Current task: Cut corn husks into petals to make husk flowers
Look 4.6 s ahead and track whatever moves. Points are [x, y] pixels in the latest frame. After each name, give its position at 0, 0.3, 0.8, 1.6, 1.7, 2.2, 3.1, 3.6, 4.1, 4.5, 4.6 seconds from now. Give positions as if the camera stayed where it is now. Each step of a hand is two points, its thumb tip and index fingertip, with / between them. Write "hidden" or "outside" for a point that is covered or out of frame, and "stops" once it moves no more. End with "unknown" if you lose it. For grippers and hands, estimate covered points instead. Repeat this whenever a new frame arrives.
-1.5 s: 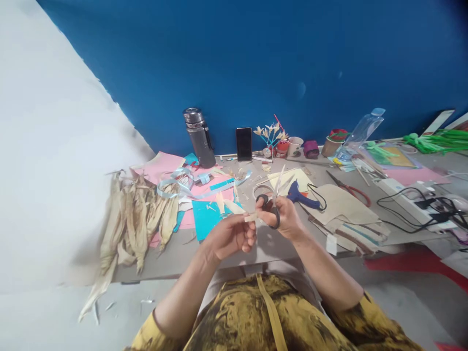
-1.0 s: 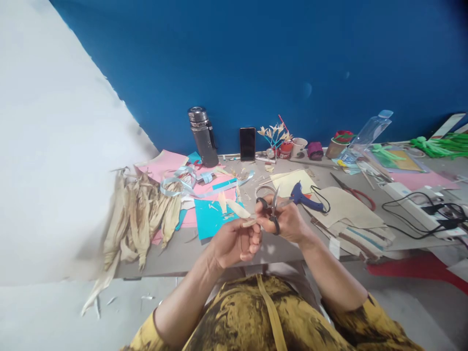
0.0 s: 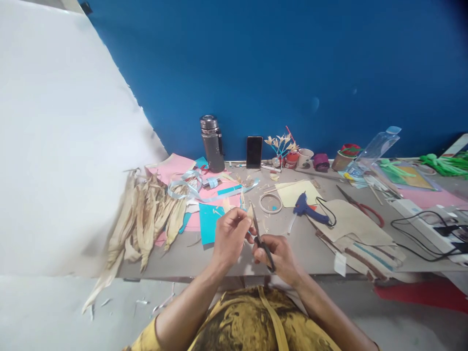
black-handled scissors: [259, 240] [258, 240] [258, 239] [259, 245] [259, 245] [281, 228] [271, 224] [277, 221] [263, 232] [270, 217] [272, 217]
small corn husk petal piece: [250, 214] [249, 215] [249, 214] [248, 219] [248, 219] [250, 219] [261, 225] [261, 221] [242, 214] [248, 219] [250, 220]
left hand: [252, 220]/[249, 227] [251, 220]/[249, 227] [251, 220]/[249, 226] [251, 223]/[246, 231] [250, 223]/[245, 232] [254, 221]/[250, 229] [258, 232]/[261, 236] [253, 224]/[257, 231] [235, 220]/[243, 220] [239, 219]/[244, 220] [242, 220]/[246, 223]
right hand: [253, 250]/[258, 259] [252, 251]/[259, 262] [250, 251]/[260, 262] [250, 257]/[260, 266] [250, 257]/[260, 267] [266, 238]/[265, 231] [266, 231]/[265, 227] [271, 224]/[270, 222] [259, 242]/[267, 236] [257, 230]/[256, 219] [254, 226]/[259, 219]

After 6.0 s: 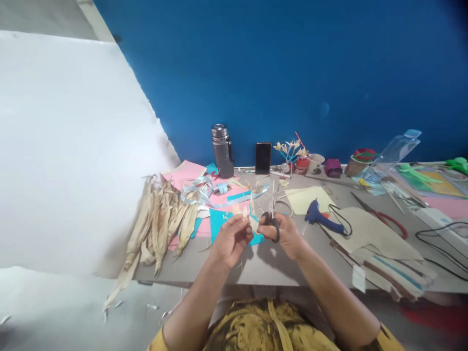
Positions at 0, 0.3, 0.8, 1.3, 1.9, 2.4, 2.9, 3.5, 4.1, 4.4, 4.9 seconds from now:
black-handled scissors: [271, 214] [265, 201] [265, 205] [265, 209] [263, 207] [262, 202] [275, 193] [274, 194] [272, 195] [271, 198] [267, 198]
small corn husk petal piece: [250, 220] [253, 203] [263, 199] [261, 199] [263, 201] [258, 195] [259, 195] [261, 198] [261, 200] [263, 200] [256, 199]
left hand: [249, 220]/[245, 222] [255, 197]/[253, 200] [265, 202]/[265, 206] [264, 204]/[262, 207] [265, 206]/[265, 209] [260, 200]/[259, 202] [264, 200]/[261, 200] [266, 203]/[264, 201] [262, 203]/[256, 204] [262, 204]/[262, 203] [254, 197]/[250, 199]
right hand: [259, 230]/[262, 225] [258, 211]/[258, 213] [257, 213]/[262, 218] [260, 213]/[265, 220] [260, 219]/[264, 221] [260, 213]/[260, 214] [266, 200]/[267, 196] [265, 201]/[267, 197] [263, 204]/[266, 199] [263, 207]/[265, 201] [264, 207]/[263, 209]

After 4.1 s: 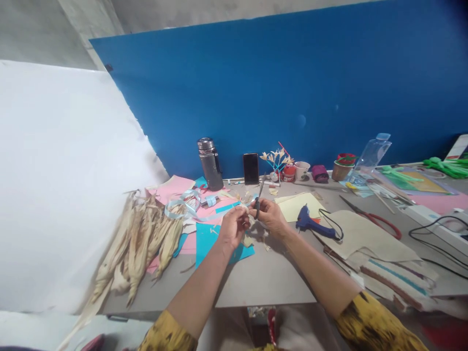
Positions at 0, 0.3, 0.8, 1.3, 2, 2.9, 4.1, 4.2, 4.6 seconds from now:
black-handled scissors: [258, 202] [257, 205] [253, 205] [247, 214] [245, 218] [245, 216] [245, 218] [247, 215] [260, 204]
small corn husk petal piece: [247, 208] [249, 208] [241, 207] [235, 204] [232, 203] [234, 203] [232, 203] [234, 203] [245, 208]
left hand: [247, 210]/[243, 213] [248, 211]/[248, 211] [239, 204]/[236, 208] [231, 201]/[230, 205] [231, 202]/[229, 207] [233, 203]/[231, 207] [233, 204]/[231, 208] [234, 204]/[232, 208] [246, 207]/[244, 212]
right hand: [249, 212]/[252, 207] [249, 214]/[251, 209] [249, 214]/[250, 217] [246, 220]/[248, 231] [243, 227]/[247, 235] [247, 219]/[244, 231] [244, 223]/[248, 235] [246, 219]/[246, 232] [249, 213]/[251, 208]

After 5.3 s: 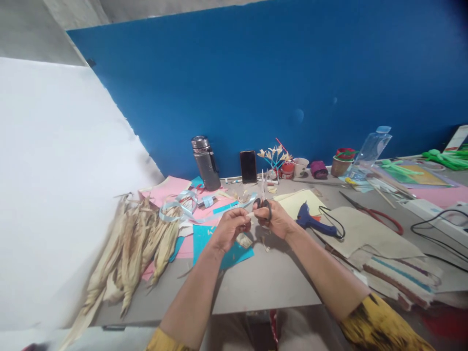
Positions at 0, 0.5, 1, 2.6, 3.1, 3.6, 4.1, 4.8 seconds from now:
black-handled scissors: [263, 202] [247, 208] [241, 217] [245, 213] [241, 216] [231, 243] [230, 245] [229, 249]
small corn husk petal piece: [251, 214] [233, 199] [233, 198] [235, 203] [239, 206] [231, 199] [234, 205] [239, 213]
left hand: [251, 219]/[247, 221] [237, 205]/[232, 207] [235, 204]/[233, 206] [236, 207]/[231, 210] [241, 210]/[237, 214] [227, 202]/[225, 210] [233, 207]/[229, 210] [236, 217]/[232, 220]
right hand: [254, 213]/[255, 210] [246, 214]/[245, 226] [241, 221]/[242, 235] [243, 218]/[241, 230] [239, 228]/[241, 230] [235, 246]/[239, 247] unknown

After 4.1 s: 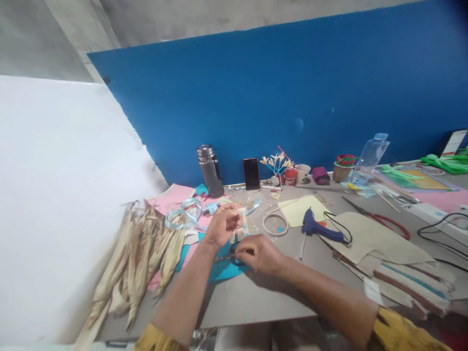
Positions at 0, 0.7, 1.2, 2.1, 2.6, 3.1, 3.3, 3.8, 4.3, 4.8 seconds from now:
black-handled scissors: [238, 252] [238, 255] [238, 255] [238, 255] [230, 258] [238, 232] [242, 221] [241, 227] [241, 228] [257, 212]
small corn husk petal piece: [241, 211] [246, 219] [249, 217] [249, 219] [228, 210] [231, 206] [230, 207] [232, 209] [232, 210] [239, 210]
left hand: [240, 213]/[236, 216] [244, 223]/[239, 227] [251, 220]/[247, 226] [248, 215]/[244, 219] [229, 208]/[223, 209] [227, 209]/[223, 210] [229, 208]/[225, 209] [233, 212]/[231, 215] [234, 214]/[231, 216] [238, 215]/[235, 218]

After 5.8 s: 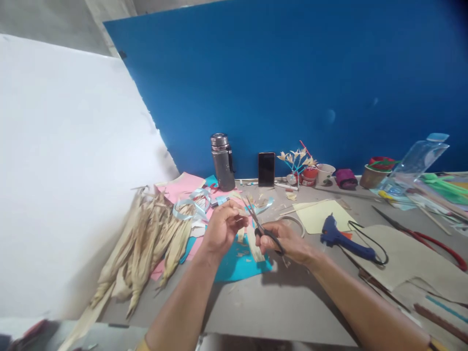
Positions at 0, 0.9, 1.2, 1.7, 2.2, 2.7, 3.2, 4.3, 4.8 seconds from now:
black-handled scissors: [260, 230] [261, 236] [261, 237] [261, 238] [260, 237] [264, 222] [262, 226] [248, 239] [239, 257]
small corn husk petal piece: [244, 212] [243, 211] [241, 211] [239, 210] [236, 210] [240, 205] [251, 209] [216, 195] [236, 200]
left hand: [240, 212]/[236, 214] [240, 214]/[237, 214] [239, 216]/[236, 214] [239, 217]/[236, 216] [238, 217]/[235, 215] [241, 206]/[236, 208] [249, 207]/[245, 210] [222, 199]/[221, 200] [235, 200]/[231, 206]
right hand: [260, 239]/[262, 251] [262, 246]/[265, 257] [261, 250]/[267, 259] [259, 251]/[270, 261] [257, 251]/[270, 261] [256, 230]/[264, 245] [250, 233]/[269, 240] [251, 246]/[254, 245] [244, 253]/[245, 258]

